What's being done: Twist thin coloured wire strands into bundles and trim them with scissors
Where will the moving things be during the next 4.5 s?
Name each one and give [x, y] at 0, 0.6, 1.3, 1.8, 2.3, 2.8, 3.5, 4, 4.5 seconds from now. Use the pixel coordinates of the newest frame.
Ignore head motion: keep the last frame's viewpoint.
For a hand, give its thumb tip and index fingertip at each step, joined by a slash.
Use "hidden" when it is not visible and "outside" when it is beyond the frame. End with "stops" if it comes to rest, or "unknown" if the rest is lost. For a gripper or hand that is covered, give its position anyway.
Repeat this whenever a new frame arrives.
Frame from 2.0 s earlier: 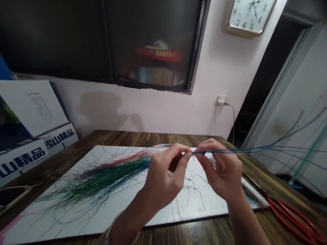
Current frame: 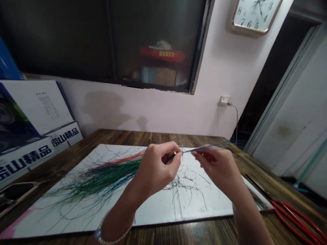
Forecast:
bundle of thin blue wires: [199, 148] [195, 151] [207, 146] [212, 146] [218, 157] [219, 162] [202, 155] [207, 150] [206, 147]
left hand: [181, 154]/[181, 164] [183, 159]/[186, 162] [187, 157]/[188, 167] [189, 156]/[189, 168] [193, 164]/[191, 173] [195, 171]/[190, 177] [189, 160]/[190, 161] [189, 160]/[193, 157] [190, 161]/[193, 157]
right hand: [194, 154]/[192, 157] [191, 155]/[188, 155] [192, 163]/[191, 163] [197, 162]/[196, 161] [195, 163]/[198, 171] [195, 166]/[195, 164] [203, 161]/[197, 150] [198, 165]/[196, 165] [195, 160]/[195, 162]

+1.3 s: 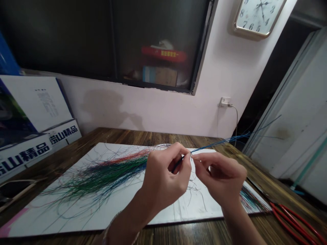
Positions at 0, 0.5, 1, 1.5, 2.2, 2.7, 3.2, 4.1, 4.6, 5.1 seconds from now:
bundle of thin blue wires: [209, 146] [214, 146] [221, 157] [222, 162] [204, 155] [210, 150] [209, 147] [223, 154] [216, 153] [217, 155]
left hand: [189, 157]/[191, 167] [191, 155]/[191, 167] [195, 164]/[194, 173] [197, 171]/[193, 177] [191, 160]/[192, 161] [191, 160]/[195, 157] [192, 161]/[195, 156] [197, 167]/[201, 167] [194, 162]/[194, 173] [199, 168]/[195, 174]
right hand: [194, 163]/[193, 163] [199, 162]/[198, 161] [197, 164]/[201, 171] [197, 166]/[198, 164] [205, 161]/[200, 150] [200, 165]/[198, 165] [197, 159]/[197, 162] [201, 160]/[203, 163] [197, 160]/[198, 161] [198, 166]/[201, 168]

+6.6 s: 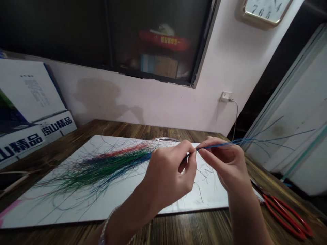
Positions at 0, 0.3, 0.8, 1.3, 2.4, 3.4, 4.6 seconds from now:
left hand: [192, 155]/[195, 165] [194, 156]/[194, 167] [191, 154]/[192, 160] [191, 150]/[187, 153] [200, 159]/[193, 173] [196, 149]/[195, 154] [194, 149]/[196, 147]
right hand: [200, 151]/[199, 151] [199, 152]/[199, 153] [198, 150]/[198, 152] [197, 146]/[197, 149] [199, 157]/[199, 162] [197, 151]/[197, 155] [198, 145]/[198, 148]

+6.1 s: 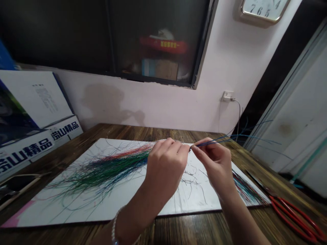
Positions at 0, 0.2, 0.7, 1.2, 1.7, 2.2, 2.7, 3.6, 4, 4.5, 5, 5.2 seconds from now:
bundle of thin blue wires: [209, 142] [213, 143] [219, 147] [222, 151] [226, 162] [223, 148] [222, 150] [218, 149] [218, 155] [223, 154] [223, 151] [221, 149]
left hand: [185, 150]/[187, 152] [188, 150]/[190, 152] [196, 159]/[197, 165] [196, 160]/[201, 175] [199, 168]/[200, 186] [193, 154]/[198, 151] [195, 154]/[198, 155] [192, 156]/[195, 160] [197, 168]/[201, 175] [206, 169]/[206, 179] [203, 165]/[201, 166] [197, 157]/[196, 159]
right hand: [193, 146]/[194, 150] [196, 148]/[196, 152] [202, 155]/[199, 158] [200, 160]/[199, 165] [203, 169]/[200, 170] [204, 152]/[204, 154] [204, 154]/[203, 154] [199, 154]/[198, 155] [202, 163]/[201, 166] [207, 165]/[204, 166] [205, 158]/[204, 158] [202, 156]/[201, 154]

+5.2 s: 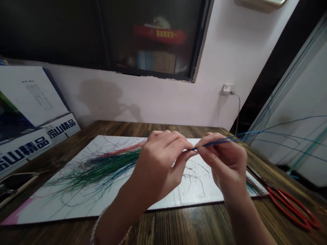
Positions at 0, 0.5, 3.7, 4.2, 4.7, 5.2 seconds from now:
bundle of thin blue wires: [219, 142] [218, 143] [183, 117] [171, 112] [173, 115] [170, 119]
red-handled scissors: [277, 195] [277, 195] [239, 163] [201, 152] [201, 152] [198, 152]
left hand: [194, 151]/[193, 153] [188, 152]/[191, 159] [173, 144]/[172, 155] [164, 147]/[162, 157] [167, 140]/[175, 150] [160, 140]/[171, 147]
right hand: [199, 150]/[198, 149] [202, 150]/[200, 150] [228, 171]/[228, 161] [210, 156]/[209, 149] [208, 161]/[203, 152] [205, 160]/[200, 151]

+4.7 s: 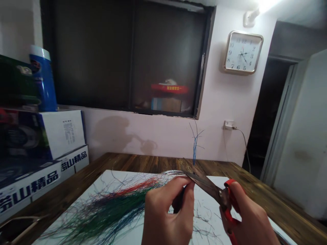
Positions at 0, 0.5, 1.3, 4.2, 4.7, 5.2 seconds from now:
bundle of thin blue wires: [194, 160] [192, 163] [182, 169] [200, 166] [179, 153] [185, 157]
red-handled scissors: [223, 197] [219, 197] [207, 197] hidden hidden outside
left hand: [192, 185]/[200, 195] [185, 183]/[194, 191] [181, 171]/[184, 178] [175, 174]/[183, 181] [171, 163]/[172, 161] [173, 162]/[174, 162]
right hand: [232, 210]/[223, 197] [228, 208]/[219, 195] [215, 204]/[212, 204] unknown

